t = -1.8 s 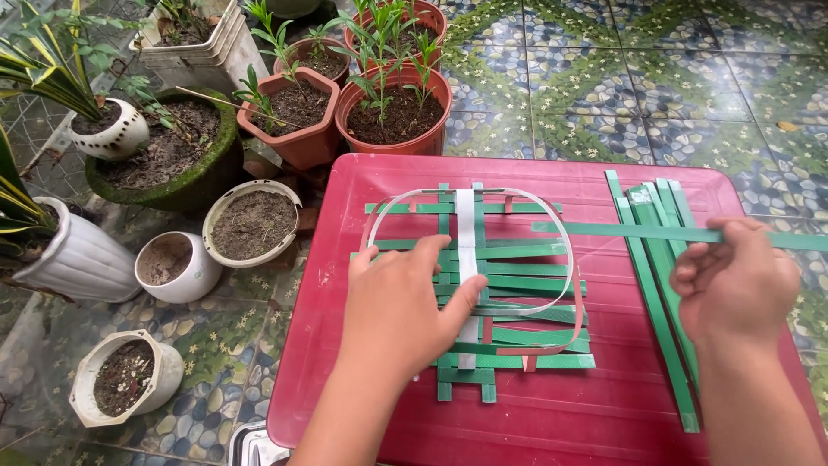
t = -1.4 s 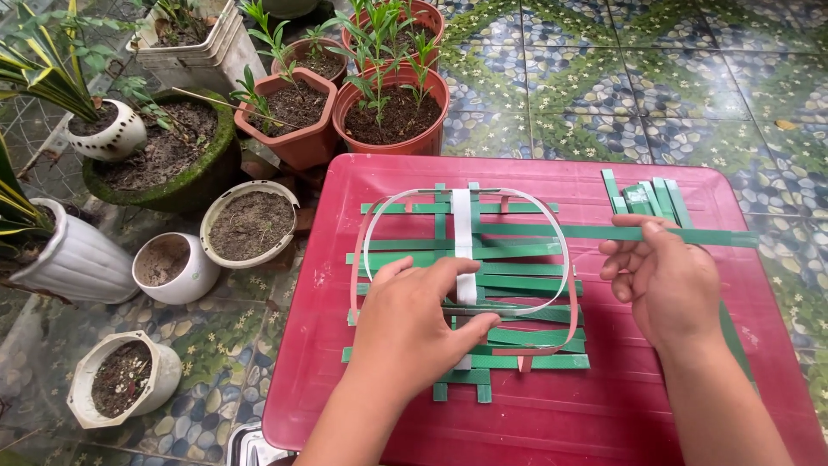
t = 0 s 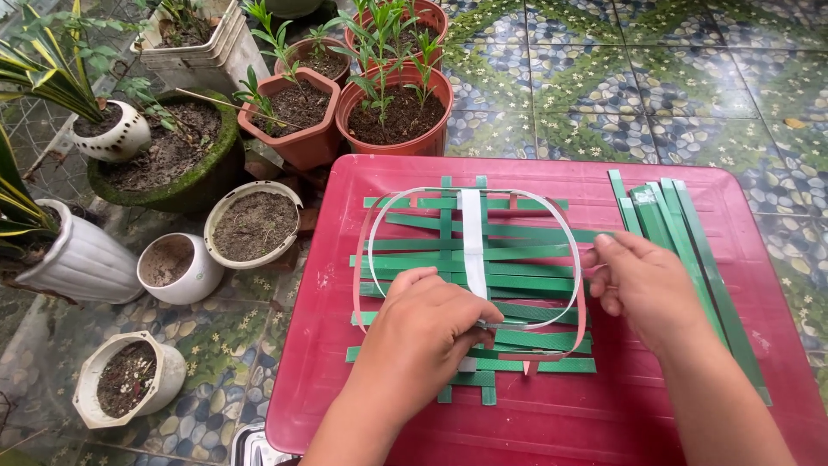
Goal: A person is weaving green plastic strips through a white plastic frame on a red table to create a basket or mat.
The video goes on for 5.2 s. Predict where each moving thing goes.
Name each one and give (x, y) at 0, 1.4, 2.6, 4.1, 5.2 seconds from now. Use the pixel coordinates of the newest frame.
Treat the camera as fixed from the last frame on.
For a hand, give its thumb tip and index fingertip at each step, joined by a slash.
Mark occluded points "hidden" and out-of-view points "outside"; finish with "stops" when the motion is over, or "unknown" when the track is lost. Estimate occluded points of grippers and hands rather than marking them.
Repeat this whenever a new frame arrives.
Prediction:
green plastic strip: (492, 232) (471, 232) stops
green plastic strip: (640, 239) (640, 239) (640, 239) (661, 309) (664, 315)
left hand: (474, 328)/(489, 327) (365, 222)/(359, 192) (379, 245)/(360, 222) (321, 218)/(331, 196) (342, 228)/(358, 213)
right hand: (599, 239)/(588, 255) (581, 263)/(578, 243) (566, 268)/(572, 252) (646, 291)/(670, 275) (652, 306)/(661, 304)

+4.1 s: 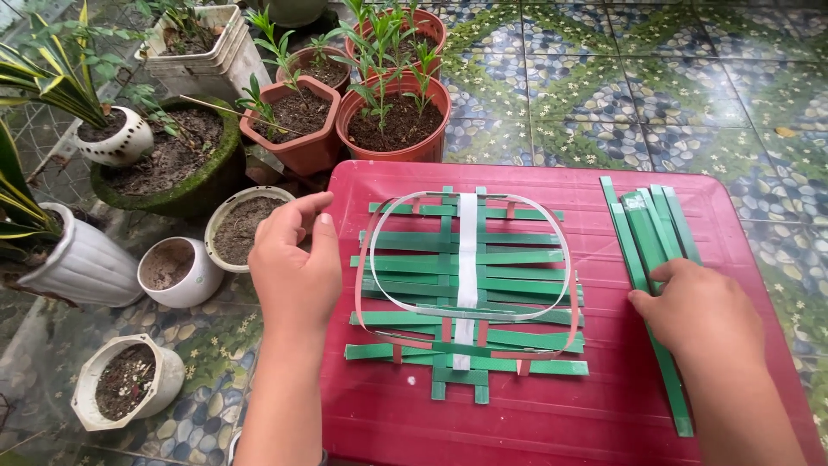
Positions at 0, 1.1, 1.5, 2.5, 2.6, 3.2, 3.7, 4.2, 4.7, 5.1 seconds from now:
green plastic strip: (649, 311) (661, 316) (660, 316) (642, 289) (628, 302) (498, 309) (272, 226) (316, 227) (381, 218) (358, 216)
left hand: (322, 221)/(332, 200) (342, 230)/(358, 216) (345, 232)/(360, 218) (363, 225)/(373, 209) (389, 235)/(399, 213) (340, 233)/(334, 239) (158, 247)/(161, 251) (218, 222)/(216, 225) (287, 205)/(287, 212) (262, 201)/(261, 208)
right hand: (637, 294)/(660, 279) (643, 308)/(651, 306) (644, 311)/(647, 291) (589, 291)/(577, 291) (580, 301)/(557, 292) (557, 322)/(534, 302) (621, 261)/(603, 254) (564, 281)/(564, 254) (557, 291)/(560, 252) (557, 293)/(560, 251)

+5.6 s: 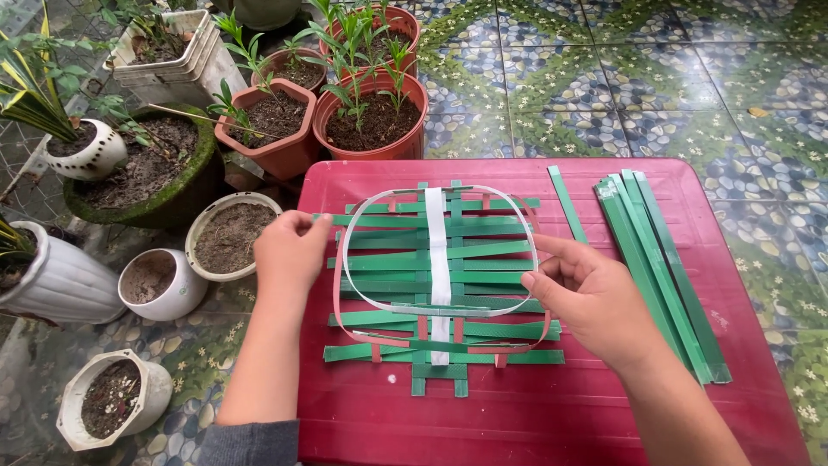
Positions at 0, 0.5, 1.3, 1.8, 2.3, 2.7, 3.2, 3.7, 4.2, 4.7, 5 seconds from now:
left hand: (326, 220)/(322, 225) (348, 215)/(342, 222) (337, 339)/(318, 316) (335, 366)/(325, 337) (336, 346)/(330, 333) (344, 343)/(332, 336) (346, 343)/(335, 341) (344, 344)/(338, 335) (345, 346)/(334, 330) (347, 344)/(337, 325) (348, 343)/(339, 316)
right hand: (531, 280)/(533, 239) (537, 272)/(536, 240) (574, 332)/(567, 324) (558, 347)/(561, 320) (553, 341)/(560, 345) (554, 333)/(563, 336) (556, 336)/(564, 332) (552, 333)/(560, 332) (553, 326)/(553, 331) (556, 323)/(552, 324) (558, 323)/(557, 328)

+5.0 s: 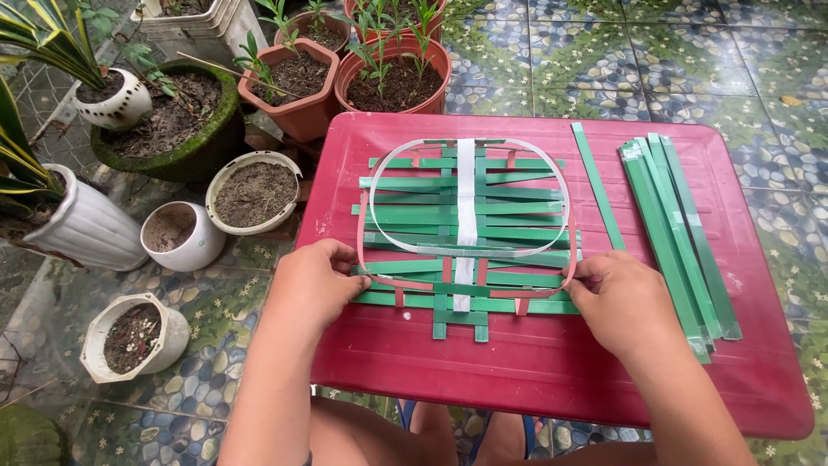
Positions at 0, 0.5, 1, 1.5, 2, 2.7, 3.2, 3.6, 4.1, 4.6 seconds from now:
left hand: (363, 285)/(355, 261) (360, 283)/(354, 261) (358, 270)/(357, 258) (354, 263)/(354, 239) (357, 260)/(360, 239) (359, 264)/(365, 246) stops
right hand: (570, 280)/(569, 286) (577, 287)/(577, 265) (576, 283)/(566, 264) (572, 283)/(562, 267) (568, 284)/(557, 280) (566, 287)/(560, 273) (569, 287)/(555, 266) (567, 284)/(555, 272) (565, 282)/(554, 264) (565, 280)/(553, 256)

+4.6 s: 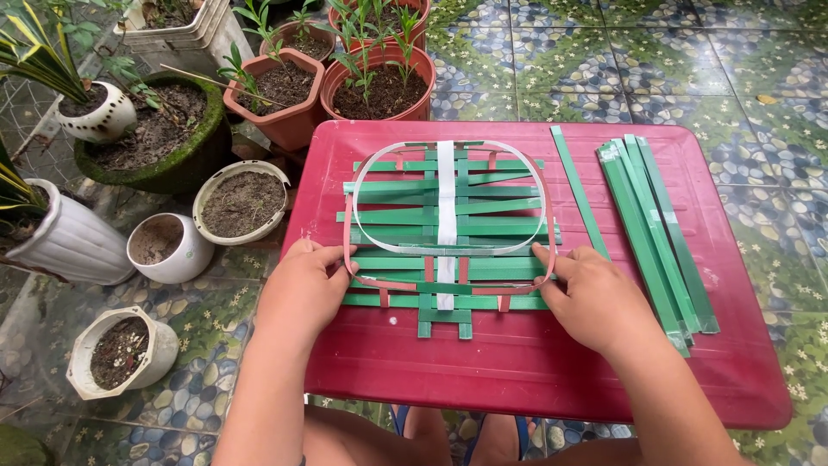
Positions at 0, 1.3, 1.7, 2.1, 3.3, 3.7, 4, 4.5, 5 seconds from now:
left hand: (347, 271)/(351, 255) (358, 301)/(350, 254) (362, 299)/(356, 259) (373, 301)/(353, 247) (374, 298)/(356, 249) (373, 298)/(353, 245) (375, 298)/(354, 247) (373, 297)/(355, 246) (379, 298)/(372, 243)
right hand: (549, 280)/(536, 256) (531, 308)/(541, 257) stops

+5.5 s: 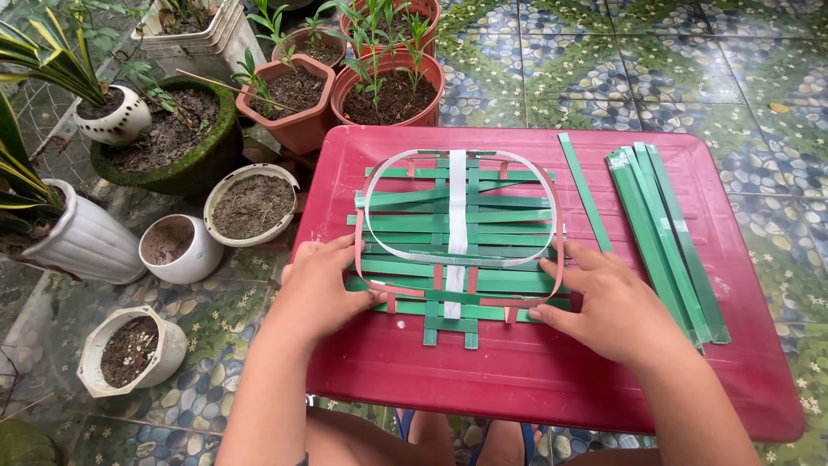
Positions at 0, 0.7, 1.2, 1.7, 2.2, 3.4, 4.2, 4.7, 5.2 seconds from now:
left hand: (387, 299)/(384, 258) (388, 300)/(369, 249) (388, 299)/(370, 249) (379, 297)/(356, 259) (382, 296)/(358, 274) (386, 298)/(361, 240) (395, 302)/(368, 248) (396, 300)/(374, 235) (399, 301)/(377, 235)

